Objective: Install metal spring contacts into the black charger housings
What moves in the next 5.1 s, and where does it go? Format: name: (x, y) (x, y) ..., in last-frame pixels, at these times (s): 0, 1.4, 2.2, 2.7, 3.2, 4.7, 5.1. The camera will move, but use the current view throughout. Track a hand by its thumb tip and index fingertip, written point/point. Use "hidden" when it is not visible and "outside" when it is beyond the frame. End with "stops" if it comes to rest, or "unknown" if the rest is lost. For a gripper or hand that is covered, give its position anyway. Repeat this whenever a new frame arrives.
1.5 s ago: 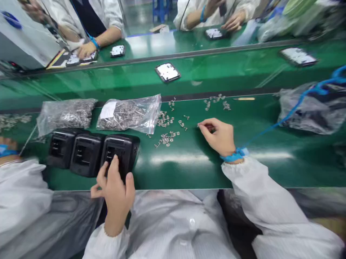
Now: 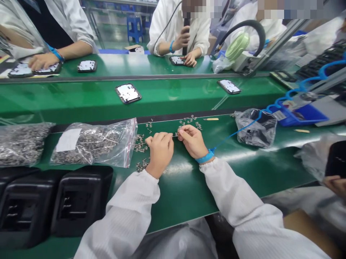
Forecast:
black charger housing: hidden (272, 185) (200, 183) (196, 177) (196, 177) (121, 220) (105, 218)
metal spring contact: (176, 135) (209, 144) (208, 168) (198, 163) (198, 164) hidden hidden
left hand: (170, 137)/(174, 137) (169, 136)/(172, 137) (170, 155)/(175, 153) (175, 165)/(179, 166) (180, 165)/(179, 168) outside outside
right hand: (179, 130)/(181, 131) (213, 144)/(209, 145) (212, 169)/(208, 171) (202, 162)/(201, 164) (205, 165)/(201, 164) (119, 222)/(127, 221) (96, 226)/(106, 223)

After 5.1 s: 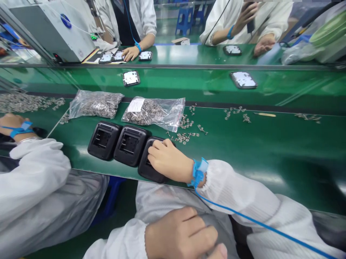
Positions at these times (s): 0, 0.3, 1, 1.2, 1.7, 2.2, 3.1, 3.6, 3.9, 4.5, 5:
black charger housing: (153, 160) (149, 152) stops
black charger housing: hidden (310, 162) (310, 162) (310, 162) (310, 162) (226, 162) (219, 165) (218, 166) (218, 166) (194, 165) (168, 159)
metal spring contact: hidden hidden (200, 132) (209, 132) (311, 163) (236, 156) (223, 158) (221, 160) (220, 158) hidden hidden
left hand: (214, 243)/(220, 251) (221, 228)/(225, 230) (208, 163)/(211, 167) (207, 165)/(211, 169) (216, 167)/(212, 172) (240, 192)/(231, 170) (230, 177)/(220, 158) (230, 176)/(220, 159) (231, 177)/(218, 160) (215, 204)/(198, 184) (192, 185)/(178, 177)
right hand: (151, 159)/(155, 162) (154, 150)/(150, 147) (203, 132)/(203, 130) (212, 130)/(207, 122) (322, 163)/(319, 163) (244, 159)/(239, 160) (228, 158)/(226, 161) (227, 159)/(224, 163) (227, 161)/(223, 165) (194, 159)/(206, 166) (163, 157)/(174, 156)

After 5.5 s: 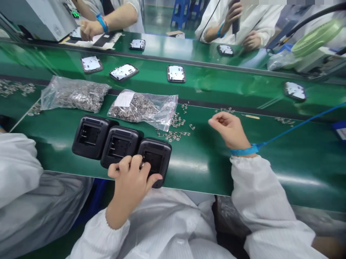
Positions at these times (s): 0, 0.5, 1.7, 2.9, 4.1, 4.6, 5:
black charger housing: hidden hidden hidden hidden (292, 157) (292, 157) (275, 156)
metal spring contact: hidden hidden (195, 145) (196, 147) (198, 135) (255, 137) (284, 160)
left hand: (160, 172)/(146, 170) (202, 171)/(213, 156) (200, 146)/(201, 145) (203, 147)/(202, 149) (208, 153)/(202, 147) (204, 150)/(201, 147) (202, 151)/(204, 150)
right hand: (207, 119)/(211, 122) (201, 121)/(202, 123) (197, 144)/(199, 146) (198, 144)/(197, 148) (202, 135)/(200, 135) (260, 139)/(255, 136) (287, 156)/(286, 157)

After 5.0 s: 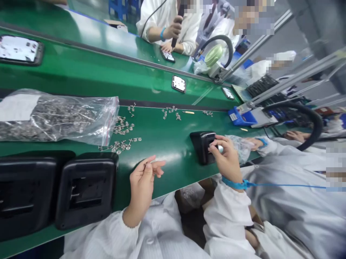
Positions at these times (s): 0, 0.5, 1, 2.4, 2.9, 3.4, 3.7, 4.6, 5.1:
black charger housing: (204, 146) (168, 166) (169, 166) (153, 178) (140, 186) (76, 194) (58, 190) (51, 190) (51, 190)
metal spring contact: (209, 148) (169, 158) (173, 157) hidden hidden hidden hidden hidden hidden
metal spring contact: hidden hidden hidden hidden (133, 142) (137, 139) (139, 139) (136, 142) (137, 139)
left hand: (151, 162)/(154, 157) (157, 182)/(165, 172) (176, 186)/(182, 180) (164, 203)/(169, 192) (133, 218)/(143, 199) (64, 221)/(74, 198) (23, 239)/(41, 210) (141, 181)/(146, 181) (139, 178)/(145, 181)
right hand: (210, 145)/(210, 145) (174, 155)/(170, 157) (177, 155)/(174, 158) (156, 176)/(164, 178) (134, 144)/(133, 140) (139, 138)/(137, 136) (140, 138)/(139, 137) (139, 141)/(137, 143) (140, 138)/(137, 140)

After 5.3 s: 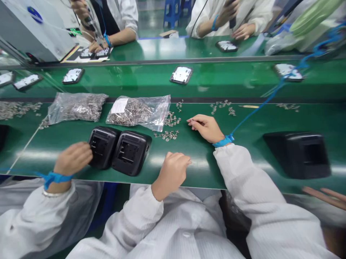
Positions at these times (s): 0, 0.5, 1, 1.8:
black charger housing: (300, 154) (300, 154) (288, 156) (216, 158)
metal spring contact: (188, 122) (198, 138) (207, 142) (223, 148)
left hand: (185, 161)/(189, 165) (183, 157)/(187, 163) (182, 154)/(185, 156) (224, 165)/(225, 161)
right hand: (189, 123)/(187, 126) (202, 136)/(199, 137) (292, 145)/(292, 159) (230, 148)/(227, 150)

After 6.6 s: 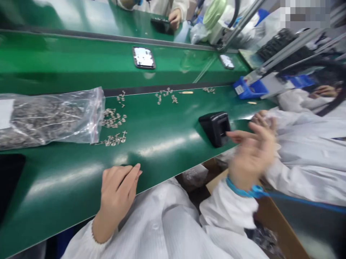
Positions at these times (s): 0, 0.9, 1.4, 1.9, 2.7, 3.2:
black charger housing: (215, 128) (162, 141) (165, 140) (152, 154) (148, 158) (149, 158)
metal spring contact: hidden (141, 157) (176, 146) (159, 144) (150, 150) (152, 151)
left hand: (135, 172)/(140, 166) (138, 154)/(140, 153) (171, 162)/(175, 154) (171, 168)/(160, 156) (178, 184)/(165, 165) (177, 182)/(165, 168)
right hand: (243, 133)/(249, 120) (156, 159)/(150, 152) (181, 149)/(180, 146) (164, 145)/(161, 148) (155, 150)/(155, 154) (156, 151)/(154, 154)

